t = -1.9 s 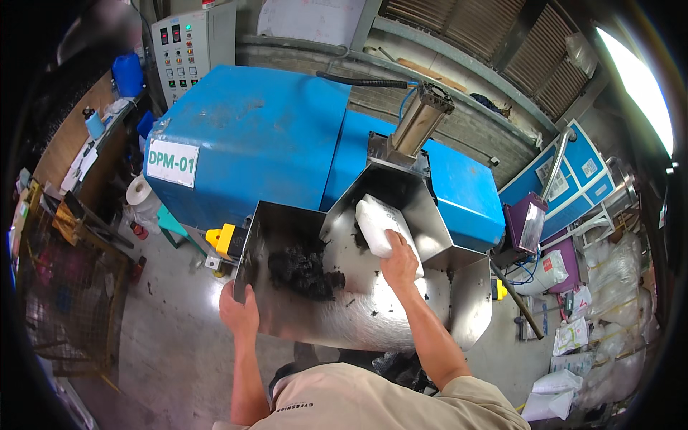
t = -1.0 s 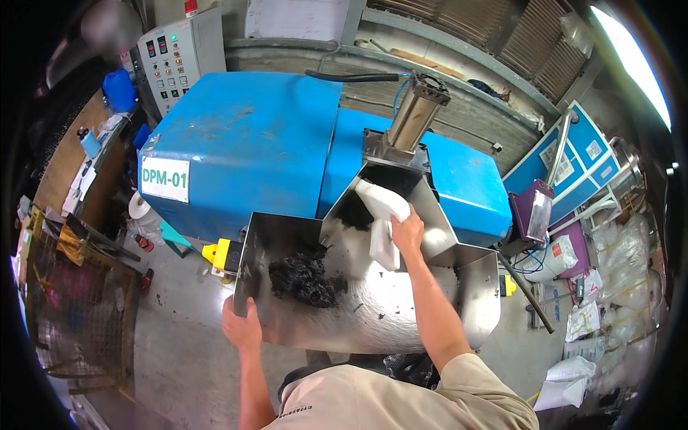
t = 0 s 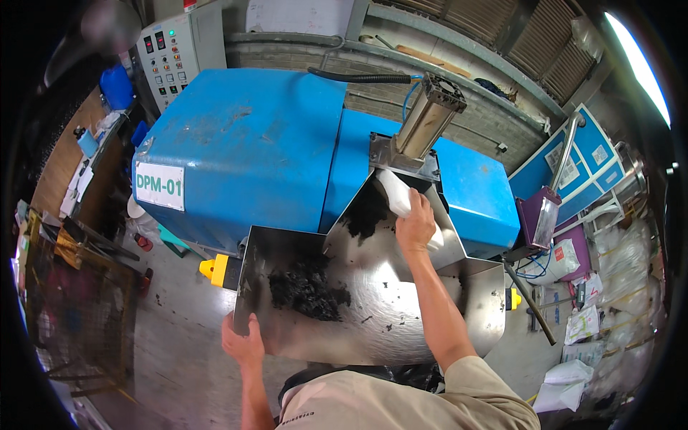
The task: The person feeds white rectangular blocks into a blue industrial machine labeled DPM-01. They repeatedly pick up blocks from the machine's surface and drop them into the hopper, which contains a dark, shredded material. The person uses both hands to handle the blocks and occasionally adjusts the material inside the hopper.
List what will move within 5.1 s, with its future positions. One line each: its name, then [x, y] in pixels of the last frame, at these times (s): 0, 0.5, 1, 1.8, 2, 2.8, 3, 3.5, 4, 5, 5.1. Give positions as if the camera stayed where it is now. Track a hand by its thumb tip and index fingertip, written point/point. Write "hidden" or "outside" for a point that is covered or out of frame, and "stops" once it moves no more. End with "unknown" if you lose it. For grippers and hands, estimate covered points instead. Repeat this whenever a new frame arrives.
white foam block: [401, 200] [416, 205] [399, 204] [445, 264] [451, 285] [446, 285] [443, 283] [435, 279] stops
right hand: [404, 215]/[412, 190] [434, 231]/[439, 207] [410, 223]/[413, 198] [455, 287]/[470, 276] [460, 309]/[473, 301] [459, 307]/[473, 298] [456, 305]/[470, 296] [448, 300]/[462, 290] stops

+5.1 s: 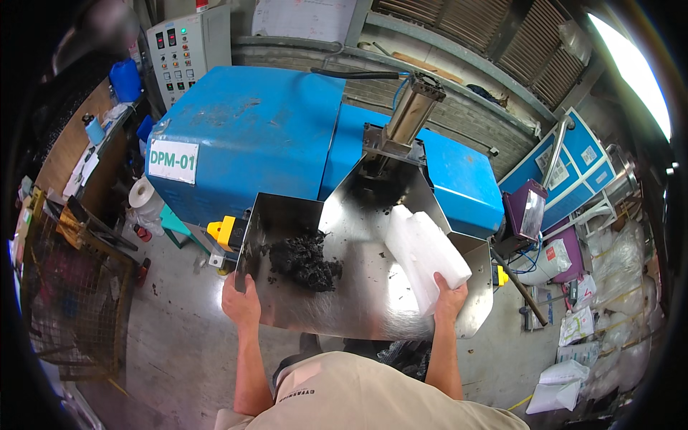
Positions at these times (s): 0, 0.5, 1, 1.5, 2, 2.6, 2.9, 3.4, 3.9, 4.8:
white foam block: [426, 253] [427, 241] [398, 202] [387, 197] [386, 187] [387, 186] [387, 182] [398, 210] [363, 210] [420, 261]
left hand: [246, 278]/[233, 274] [246, 277]/[234, 274] [243, 281]/[233, 279] [244, 284]/[234, 282] [247, 280]/[237, 278] [247, 286]/[237, 282] [245, 287]/[237, 288] [250, 281]/[240, 278] stops
right hand: [436, 273]/[450, 264] [432, 267]/[445, 258] [405, 229]/[418, 212] [395, 214]/[396, 193] [397, 198]/[401, 184] [400, 206]/[400, 183] [395, 195]/[399, 177] [415, 227]/[417, 208] [369, 225]/[369, 206] [451, 287]/[459, 275]

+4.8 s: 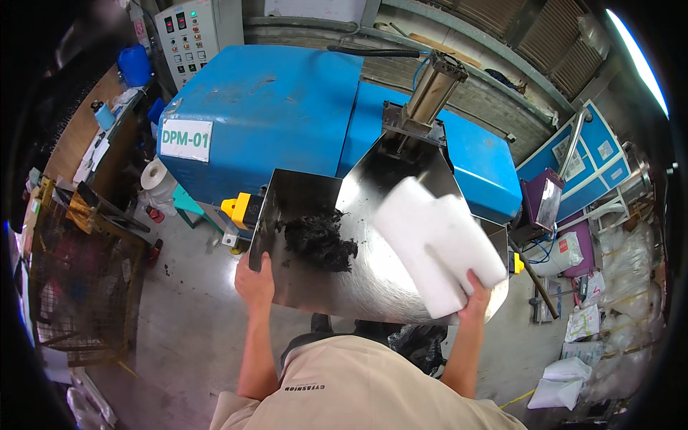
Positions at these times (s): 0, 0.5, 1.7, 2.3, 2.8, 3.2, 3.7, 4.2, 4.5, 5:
white foam block: [437, 243] [373, 258] [416, 209] [414, 186] [410, 177] [409, 176] [403, 175] [407, 156] [421, 152] [405, 151]
right hand: [468, 271]/[476, 259] [403, 265]/[409, 258] [426, 240]/[435, 223] [427, 207]/[433, 188] [422, 195]/[429, 177] [421, 195]/[428, 175] [418, 193]/[421, 172] [411, 166]/[417, 146] [437, 167]/[443, 149] [417, 167]/[423, 147]

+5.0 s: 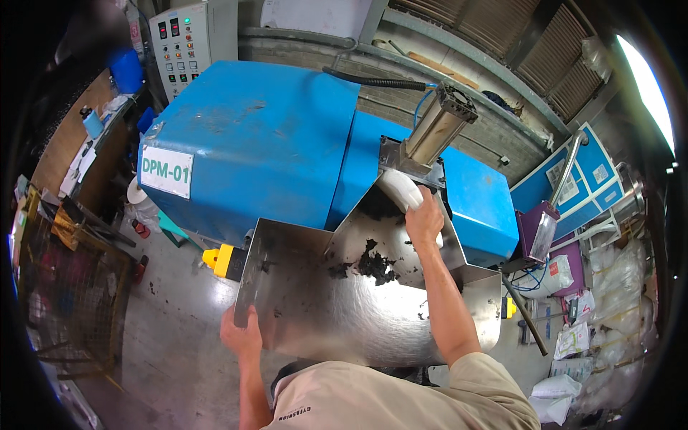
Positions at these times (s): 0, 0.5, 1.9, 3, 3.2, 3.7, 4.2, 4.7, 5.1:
white foam block: [402, 191] [406, 192] [437, 243] [422, 320] [421, 320] [394, 261] [423, 329] [413, 333] [409, 329]
left hand: [250, 310]/[237, 303] [251, 304]/[240, 301] [252, 304]/[240, 298] [245, 299]/[232, 294] [246, 300]/[233, 294] [246, 298]/[233, 294] [248, 298]/[237, 293] [231, 283]/[226, 284] [226, 284]/[221, 290]
right hand: [413, 209]/[421, 188] [422, 209]/[423, 187] [450, 268]/[460, 251] [449, 347]/[437, 339] [434, 350]/[432, 344] [410, 286]/[408, 282] [450, 351]/[440, 341] [426, 363]/[440, 355] [426, 357]/[425, 350]

